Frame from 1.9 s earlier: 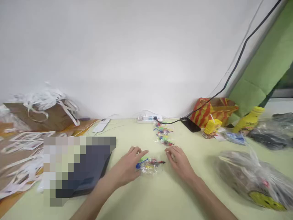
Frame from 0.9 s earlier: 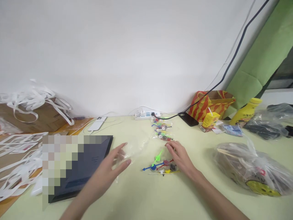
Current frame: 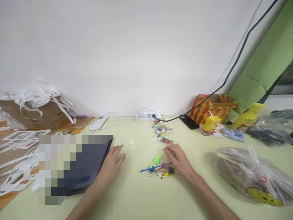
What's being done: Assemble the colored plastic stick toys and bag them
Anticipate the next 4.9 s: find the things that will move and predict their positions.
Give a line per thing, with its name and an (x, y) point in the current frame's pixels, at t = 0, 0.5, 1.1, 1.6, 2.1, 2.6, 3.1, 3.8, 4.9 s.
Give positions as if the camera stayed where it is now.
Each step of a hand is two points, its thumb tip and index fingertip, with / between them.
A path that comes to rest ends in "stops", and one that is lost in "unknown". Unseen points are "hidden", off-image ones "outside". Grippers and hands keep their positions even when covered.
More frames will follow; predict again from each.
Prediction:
small empty clear plastic bag: (129, 146) (134, 131) (134, 144) (128, 132) (124, 135) stops
green plastic stick: (158, 158) (158, 158) (158, 158) (158, 158) (158, 158) (156, 161) (153, 159) (157, 162) (151, 162)
green plastic disc: (157, 160) (157, 160) (157, 160) (157, 160) (157, 160) (156, 161) (153, 159) (154, 162) (151, 162)
left hand: (124, 153)/(123, 147) (129, 139)/(126, 131) (126, 144)/(128, 132) (126, 140)/(122, 131) (150, 167)/(154, 160) (150, 166)/(154, 166) (151, 168)/(156, 165) (147, 163)/(150, 157) (151, 167)/(146, 161)
right hand: (166, 149)/(165, 154) (165, 151)/(164, 154) (166, 150)/(164, 154) (164, 152)/(162, 155) (160, 160)/(159, 159) (160, 171)/(153, 174) (159, 167)/(158, 173) (155, 167)/(152, 158) (155, 165)/(155, 173)

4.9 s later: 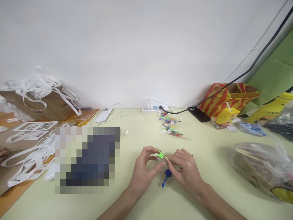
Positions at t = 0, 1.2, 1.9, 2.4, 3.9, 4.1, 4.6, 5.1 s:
green plastic stick: (161, 155) (158, 159) (157, 162) (160, 158) (147, 151) (146, 151) (148, 146) (149, 148)
green plastic disc: (162, 156) (156, 156) (157, 158) (138, 147) (146, 146) (144, 148) stops
blue plastic arrow stick: (165, 180) (165, 180) (165, 180) (165, 180) (165, 179) (163, 178) (160, 168) (158, 169)
blue plastic disc: (168, 173) hidden hidden hidden (164, 170) (163, 171) (160, 157) (158, 161)
left hand: (164, 162)/(157, 155) (156, 159)/(157, 158) (156, 163)/(158, 161) (142, 148)/(139, 145) (146, 150)/(155, 151) (146, 150)/(156, 150) (145, 150)/(148, 147) (147, 150)/(147, 149)
right hand: (167, 159)/(167, 167) (165, 162)/(169, 173) (164, 165)/(171, 176) (166, 163)/(173, 176) (171, 169)/(169, 176) (171, 167)/(171, 177) (174, 158)/(166, 164) (172, 161)/(164, 165)

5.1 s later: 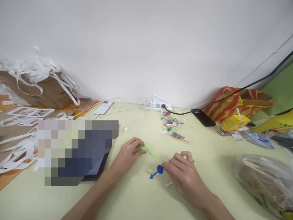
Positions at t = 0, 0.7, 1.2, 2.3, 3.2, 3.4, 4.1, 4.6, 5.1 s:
blue plastic arrow stick: (156, 173) (157, 171) (159, 167) (163, 173) (158, 161) (159, 163) (192, 147) (184, 150) (166, 148)
blue plastic disc: (160, 169) (161, 168) (162, 163) (163, 167) (160, 164) (160, 165) (156, 147) (155, 152) (156, 154)
left hand: (146, 150)/(145, 149) (146, 149)/(144, 148) (151, 150)/(151, 143) (160, 171)/(165, 164) (159, 167)/(165, 165) (160, 169)/(164, 168) (157, 151)/(157, 146) (157, 155)/(158, 151) (156, 158)/(159, 153)
right hand: (172, 166)/(164, 170) (172, 165)/(164, 169) (172, 164)/(165, 166) (173, 166)/(164, 169) (165, 170)/(166, 179) (164, 170)/(165, 179) (190, 152)/(189, 160) (184, 153)/(182, 157) (173, 154)/(168, 149)

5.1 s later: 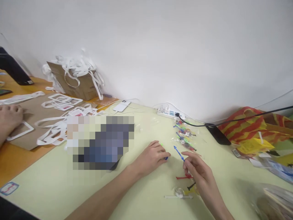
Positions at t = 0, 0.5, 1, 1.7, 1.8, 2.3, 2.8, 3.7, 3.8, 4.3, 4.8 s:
blue plastic arrow stick: (179, 154) (176, 153) (172, 158) stops
blue plastic disc: (166, 158) (165, 156) (164, 154) (160, 154) stops
left hand: (166, 161)/(170, 158) (166, 161)/(167, 157) (167, 161)/(168, 153) (158, 156)/(164, 148) (133, 153)/(141, 143) (101, 160)/(103, 144) (109, 160)/(94, 138) (108, 163)/(97, 142) (106, 165)/(98, 147) (107, 165)/(98, 146) (107, 161)/(101, 144)
right hand: (187, 161)/(181, 155) (180, 160)/(175, 160) (190, 163)/(191, 163) (184, 171)/(188, 179) (186, 172)/(190, 180) (189, 170)/(193, 179) (187, 173)/(191, 182) (189, 171)/(192, 183) (190, 171)/(191, 182) (188, 171)/(189, 182) (191, 169)/(193, 179)

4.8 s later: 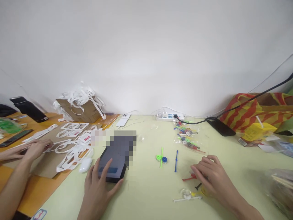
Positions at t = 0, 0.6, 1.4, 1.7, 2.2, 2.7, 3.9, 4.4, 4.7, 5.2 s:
left hand: (118, 175)/(111, 160) (117, 177)/(112, 167) (155, 168)/(162, 168) (104, 172)/(107, 161) (104, 181)/(108, 167) (105, 182)/(108, 167) (104, 182)/(105, 165) (109, 150)/(112, 140) (117, 136)/(119, 129) (100, 178)/(106, 163)

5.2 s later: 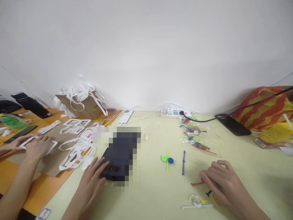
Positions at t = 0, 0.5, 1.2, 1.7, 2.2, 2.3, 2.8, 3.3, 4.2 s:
blue plastic arrow stick: (184, 163) (184, 163) (184, 163) (184, 163) (184, 163) (186, 162) (180, 161) (179, 161) (176, 160)
red plastic stick toy: (199, 183) (199, 183) (199, 183) (199, 183) (199, 183) (199, 183) (200, 177) (196, 178) (196, 177)
left hand: (102, 179)/(108, 163) (103, 183)/(108, 169) (105, 184)/(108, 167) (119, 193)/(128, 183) (187, 166)/(191, 163) (189, 170)/(193, 166) (182, 167)/(186, 166) (183, 170)/(190, 163) (186, 177)/(189, 183)
right hand: (202, 177)/(207, 185) (203, 176)/(208, 185) (204, 177)/(206, 184) (205, 173)/(208, 180) (209, 172)/(205, 173) (209, 174)/(204, 173) (206, 173)/(202, 179) (206, 175)/(196, 175) (196, 180)/(194, 180)

